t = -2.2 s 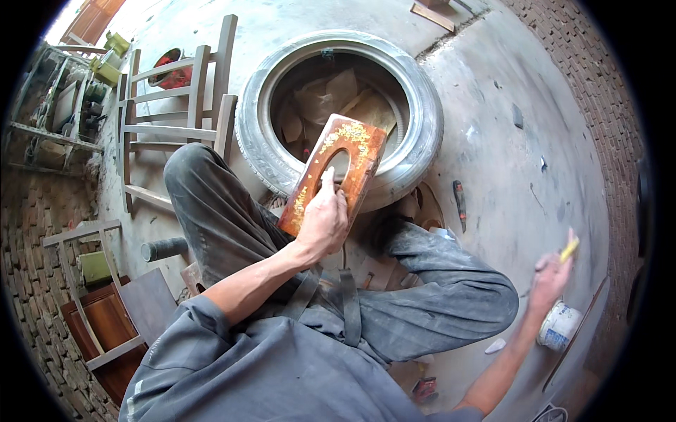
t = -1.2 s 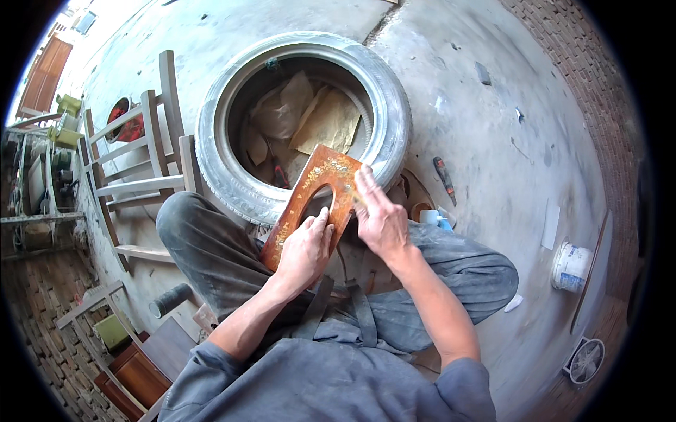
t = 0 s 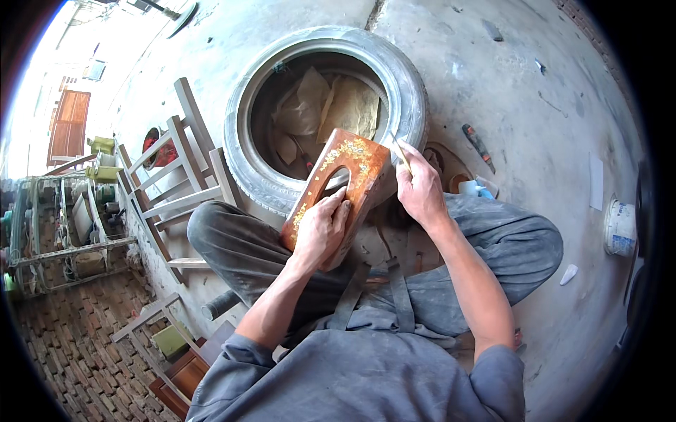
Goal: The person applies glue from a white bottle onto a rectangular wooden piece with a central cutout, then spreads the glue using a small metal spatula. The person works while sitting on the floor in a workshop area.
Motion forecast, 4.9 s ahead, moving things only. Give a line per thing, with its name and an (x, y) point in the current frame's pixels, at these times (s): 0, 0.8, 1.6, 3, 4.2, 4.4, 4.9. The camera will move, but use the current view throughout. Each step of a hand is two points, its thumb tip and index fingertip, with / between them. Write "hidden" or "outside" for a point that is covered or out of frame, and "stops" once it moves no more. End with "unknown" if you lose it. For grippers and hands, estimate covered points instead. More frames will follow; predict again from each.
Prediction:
inlaid wooden tissue box with oval cutout: (335, 193) (355, 196) (346, 209) (349, 226) stops
small metal spatula with yellow handle: (401, 156) (428, 185) (406, 234) (374, 213) (376, 206) stops
left hand: (349, 203)/(347, 189) (366, 217)/(345, 212) (359, 171)/(315, 148) (330, 157)/(329, 163) stops
right hand: (401, 161)/(397, 145) (401, 198)/(414, 193) (378, 239)/(384, 232) (383, 232)/(368, 201) stops

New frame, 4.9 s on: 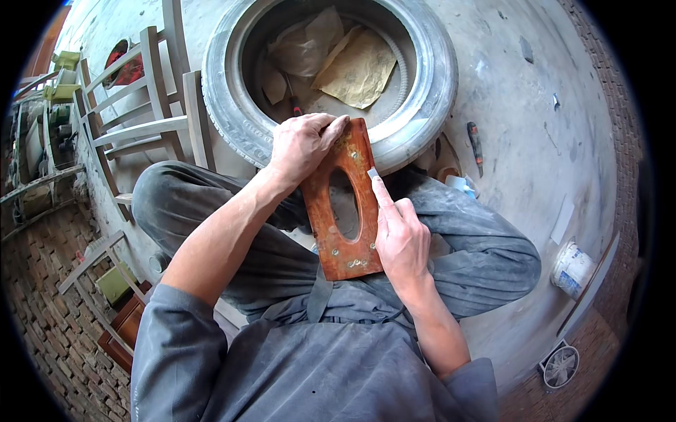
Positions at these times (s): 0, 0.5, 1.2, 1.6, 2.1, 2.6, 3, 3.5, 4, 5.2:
right hand: (384, 214)/(377, 181) (384, 214)/(378, 181) (383, 211)/(377, 177) (384, 214)/(377, 181) (393, 220)/(391, 187) (388, 214)/(382, 183) (387, 213)/(381, 182) (385, 213)/(380, 182) (386, 204)/(380, 175) (383, 210)/(377, 180)

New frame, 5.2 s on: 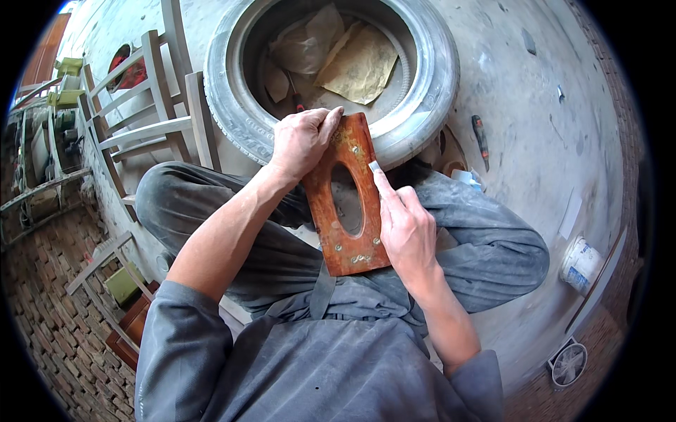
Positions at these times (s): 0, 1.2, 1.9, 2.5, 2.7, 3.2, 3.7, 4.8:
inlaid wooden tissue box with oval cutout: (346, 197) (346, 197) (346, 196) (356, 194) (354, 192) (358, 190) (361, 187) (350, 195)
small metal spatula with yellow handle: (382, 181) (386, 179) (373, 132) (353, 153) (346, 152) (338, 153) (343, 134) (349, 171)
left hand: (339, 113)/(332, 117) (340, 112)/(330, 119) (327, 111)/(328, 104) (294, 96)/(324, 108) (295, 88)/(329, 114) (301, 90)/(335, 113) (322, 193)/(319, 188) (332, 194)/(323, 183)
right hand: (387, 205)/(379, 174) (388, 200)/(384, 170) (377, 157)/(370, 128) (357, 168)/(346, 140) (356, 168)/(344, 139) (341, 161)/(325, 132) (344, 141)/(327, 114) (355, 184)/(337, 156)

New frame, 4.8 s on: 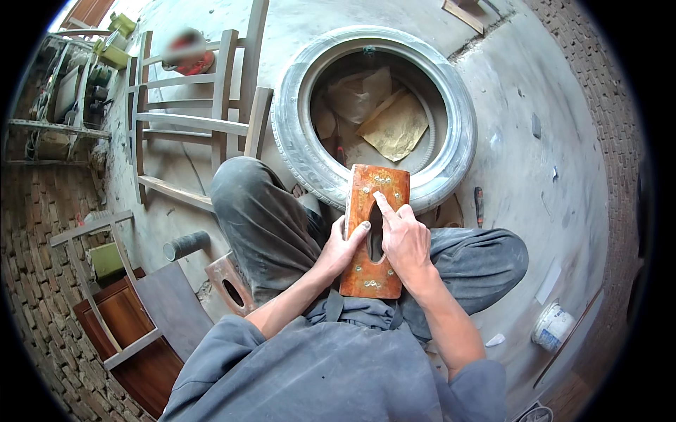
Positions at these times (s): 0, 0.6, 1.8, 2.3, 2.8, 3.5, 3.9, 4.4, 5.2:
right hand: (387, 220)/(379, 195) (386, 218)/(379, 195) (384, 219)/(376, 194) (387, 221)/(376, 199) (383, 217)/(373, 194) (380, 226)/(373, 201) (381, 221)/(374, 197) (377, 223)/(372, 195) (374, 224)/(368, 196)

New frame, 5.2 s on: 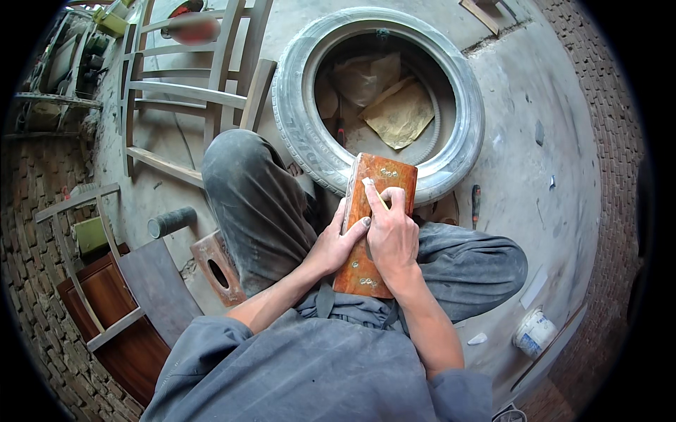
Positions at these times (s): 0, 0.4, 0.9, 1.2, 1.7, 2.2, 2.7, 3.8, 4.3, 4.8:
right hand: (373, 214)/(371, 184) (372, 211)/(369, 183) (390, 211)/(385, 184) (387, 212)/(383, 185) (381, 207)/(379, 179) (384, 200)/(377, 175) (381, 201)/(378, 173) (374, 214)/(373, 179) (376, 208)/(373, 173) (385, 203)/(378, 175)

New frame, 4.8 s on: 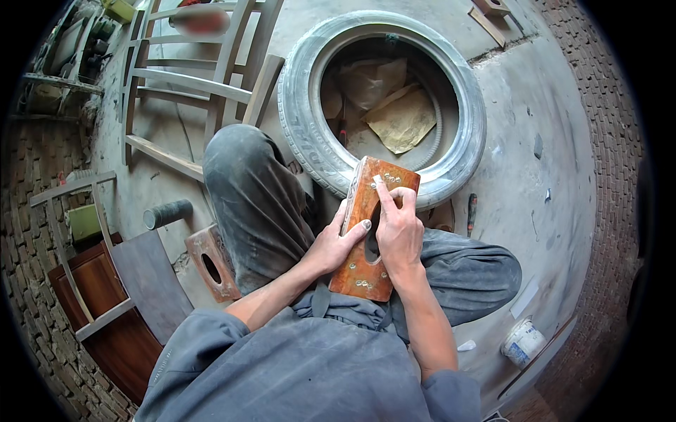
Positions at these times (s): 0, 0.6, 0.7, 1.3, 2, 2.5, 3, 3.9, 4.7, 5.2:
right hand: (385, 207)/(381, 179) (383, 206)/(378, 175) (383, 207)/(377, 176) (380, 207)/(376, 174) (379, 215)/(373, 183) (380, 213)/(374, 182) (386, 219)/(382, 189) (385, 222)/(378, 191) (390, 203)/(388, 175) (383, 221)/(382, 192)

